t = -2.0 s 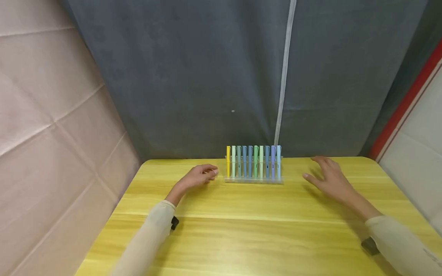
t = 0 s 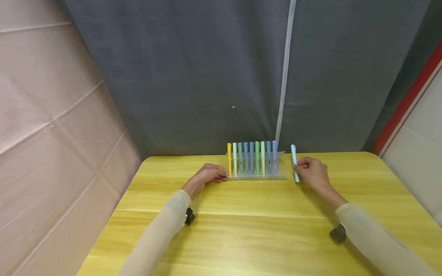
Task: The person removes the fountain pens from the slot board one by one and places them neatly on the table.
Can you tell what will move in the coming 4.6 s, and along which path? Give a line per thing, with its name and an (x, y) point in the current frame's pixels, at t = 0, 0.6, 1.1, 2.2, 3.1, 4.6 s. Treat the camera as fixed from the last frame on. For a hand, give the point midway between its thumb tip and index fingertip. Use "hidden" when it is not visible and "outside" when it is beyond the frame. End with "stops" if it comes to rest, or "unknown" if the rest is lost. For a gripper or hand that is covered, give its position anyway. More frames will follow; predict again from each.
light blue fountain pen: (295, 163) (295, 173) (296, 174) (296, 174) (296, 174) hidden
lavender fountain pen: (275, 158) (275, 158) (275, 158) (291, 152) (303, 175) hidden
right hand: (297, 167) (298, 177) (292, 165) (293, 156) (305, 178) (271, 162)

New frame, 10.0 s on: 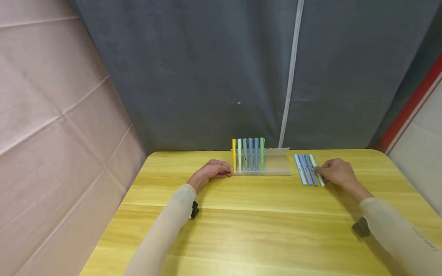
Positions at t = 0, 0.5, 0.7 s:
pale green fountain pen: (317, 170) (322, 182) hidden
right hand: (320, 174) (301, 154) (286, 156)

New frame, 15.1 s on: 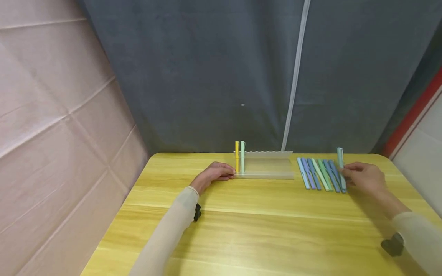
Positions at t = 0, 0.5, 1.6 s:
grey-teal fountain pen: (342, 169) (344, 176) (344, 181)
right hand: (344, 170) (349, 177) (337, 163)

